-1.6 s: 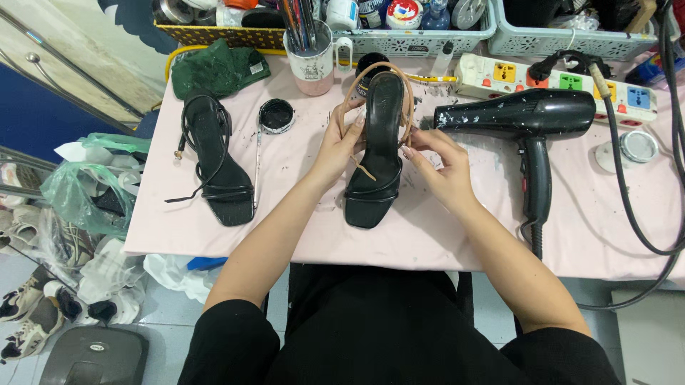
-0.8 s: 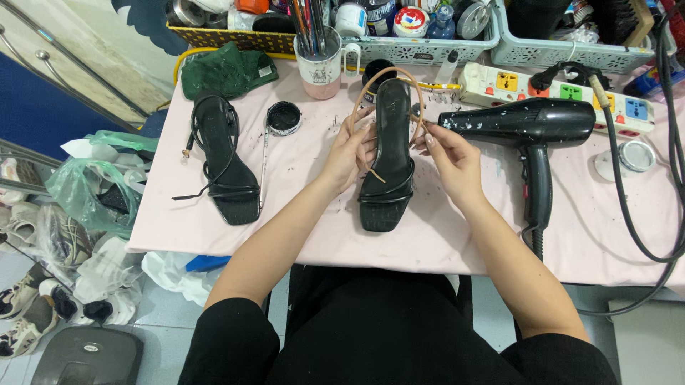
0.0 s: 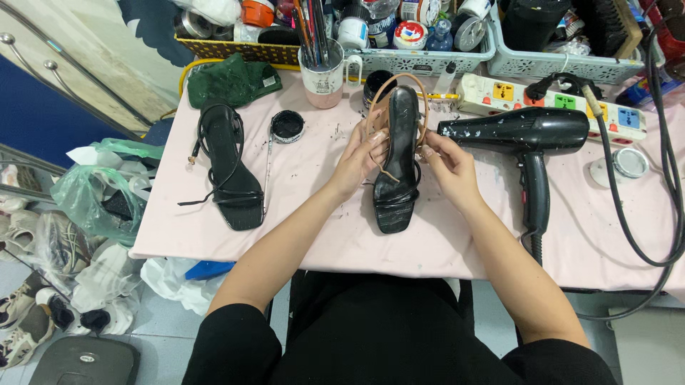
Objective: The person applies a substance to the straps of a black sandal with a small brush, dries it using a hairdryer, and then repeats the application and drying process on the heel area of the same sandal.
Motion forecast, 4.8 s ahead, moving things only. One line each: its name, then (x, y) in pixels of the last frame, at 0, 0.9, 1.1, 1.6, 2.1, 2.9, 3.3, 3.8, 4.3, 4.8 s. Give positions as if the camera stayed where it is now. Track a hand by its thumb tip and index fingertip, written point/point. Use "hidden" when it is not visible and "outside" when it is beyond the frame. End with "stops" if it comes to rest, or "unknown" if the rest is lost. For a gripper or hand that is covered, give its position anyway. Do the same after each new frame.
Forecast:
black sandal with tan ankle strap: (398, 163) (391, 163) (390, 159) (391, 161) (389, 159) (389, 152) (393, 161) stops
thin paintbrush: (268, 176) (268, 176) (268, 176) (268, 176) (268, 176) (268, 133) (301, 84) (308, 94) (431, 36) (453, 139)
left hand: (373, 138)/(376, 116) (376, 140)/(363, 139) (362, 128)/(355, 119) (367, 127)/(372, 114) (370, 127)/(372, 109) (369, 128)/(373, 111) (373, 135)/(375, 140) (371, 132)/(377, 139) (367, 125)/(370, 110) (364, 128)/(368, 117)
right hand: (427, 152)/(424, 135) (387, 176)/(391, 170) (381, 193)/(384, 187) (389, 199)/(393, 191) (383, 204)/(386, 189) (270, 171)/(261, 169) (285, 90)/(295, 82) (294, 101)/(300, 91) (440, 36)/(430, 34) (452, 140)/(463, 135)

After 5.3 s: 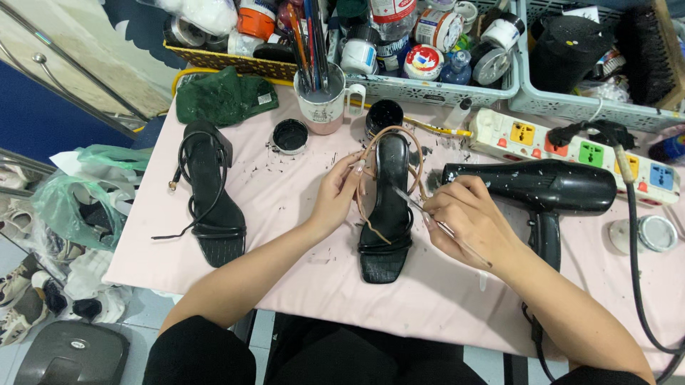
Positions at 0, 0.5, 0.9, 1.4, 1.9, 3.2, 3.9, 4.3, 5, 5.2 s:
thin paintbrush: (441, 226) (442, 211) (442, 198) (454, 178) (437, 200) (449, 184) (440, 163) (440, 157) (447, 140) (452, 132)
right hand: (425, 220)/(432, 214) (425, 208)/(433, 202) (426, 201)/(435, 196) (433, 183)/(441, 177) (428, 206)/(432, 198) (434, 187)/(446, 178) (424, 167)/(432, 160) (420, 160)/(427, 151) (430, 140)/(438, 140) (440, 130)/(448, 131)

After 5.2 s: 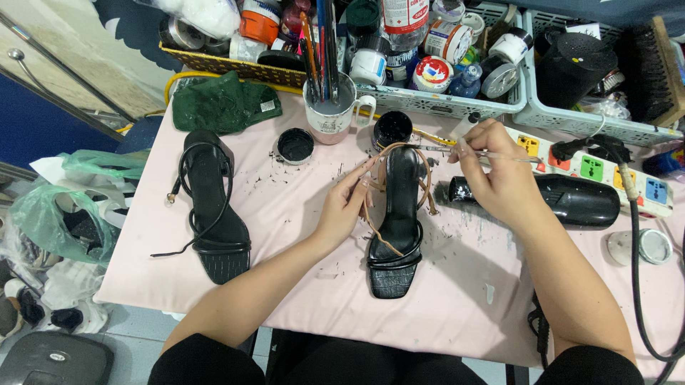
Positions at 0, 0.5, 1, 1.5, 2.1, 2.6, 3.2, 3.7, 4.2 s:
thin paintbrush: (474, 153) (461, 189) (462, 179) (474, 178) (475, 177) (492, 164) (493, 159) (481, 202) (483, 193)
right hand: (459, 148)/(467, 150) (445, 187)/(457, 182) (459, 170)/(470, 175) (466, 168)/(477, 176) (466, 169)/(478, 175) (481, 151)/(489, 162) (475, 144)/(482, 156) (461, 179)/(478, 191) (472, 172)/(484, 188)

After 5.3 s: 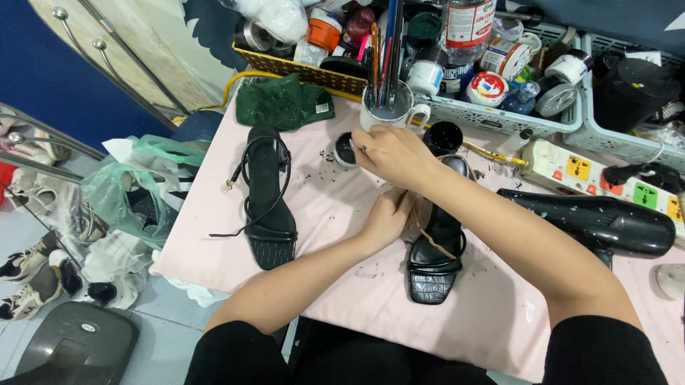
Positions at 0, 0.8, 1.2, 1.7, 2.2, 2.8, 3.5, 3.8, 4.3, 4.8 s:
thin paintbrush: (366, 150) (556, 239) (544, 243) (540, 236) (541, 232) (547, 230) (564, 191) (553, 178) (556, 182) (566, 198)
left hand: (410, 193)/(415, 198) (413, 194)/(419, 170) stops
right hand: (354, 149)/(366, 141) (555, 226)/(573, 234) (535, 233)/(556, 243) (532, 225)/(550, 234) (534, 219)/(548, 228) (535, 215)/(549, 220) (576, 181)/(583, 195) (547, 162)/(552, 180) (552, 169)/(554, 183) (560, 179)/(561, 194)

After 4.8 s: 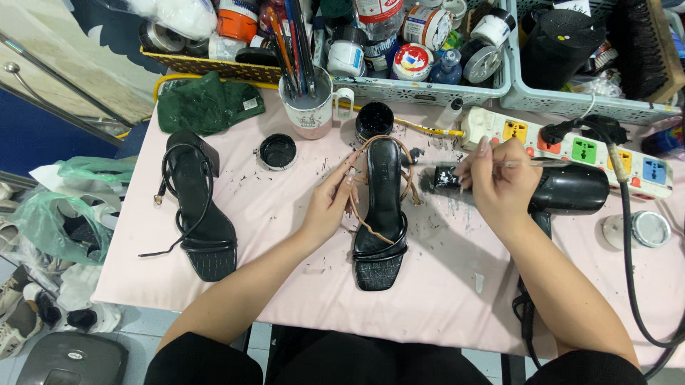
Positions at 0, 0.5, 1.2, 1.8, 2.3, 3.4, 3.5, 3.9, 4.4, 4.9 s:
thin paintbrush: (490, 164) (474, 163) (459, 217) (447, 187) (440, 239) (416, 164) (420, 181) (437, 161) (441, 183) (430, 173)
right hand: (482, 145)/(486, 161) (467, 144)/(477, 167) (440, 204)/(452, 214) (427, 176)/(436, 183) (421, 236)/(431, 242) (397, 165)/(407, 168) (396, 182)/(408, 187) (411, 161)/(418, 165) (418, 180)/(423, 183) (411, 169)/(418, 172)

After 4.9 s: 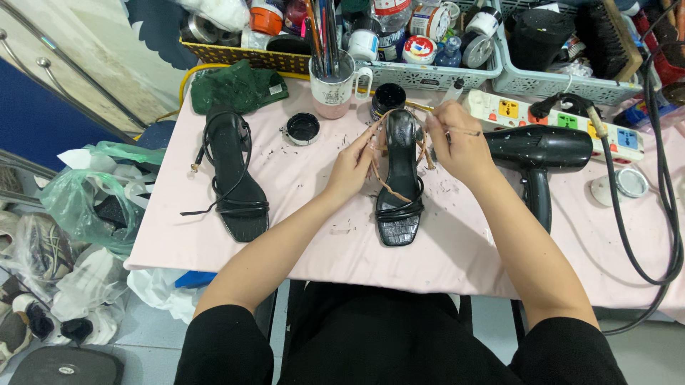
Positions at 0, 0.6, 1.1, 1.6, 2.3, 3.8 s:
thin paintbrush: (444, 129) (446, 129) (451, 127) (460, 121) (459, 175) (308, 170)
left hand: (373, 145)/(378, 122) (375, 145)/(379, 122) (374, 146)/(378, 123) (374, 146)/(378, 122) (374, 146)/(378, 122) (371, 168)/(355, 137)
right hand: (432, 120)/(438, 121) (438, 117)/(443, 124) (432, 119)/(439, 124) (449, 116)/(453, 119) (458, 163)/(467, 173) (509, 194)/(546, 183)

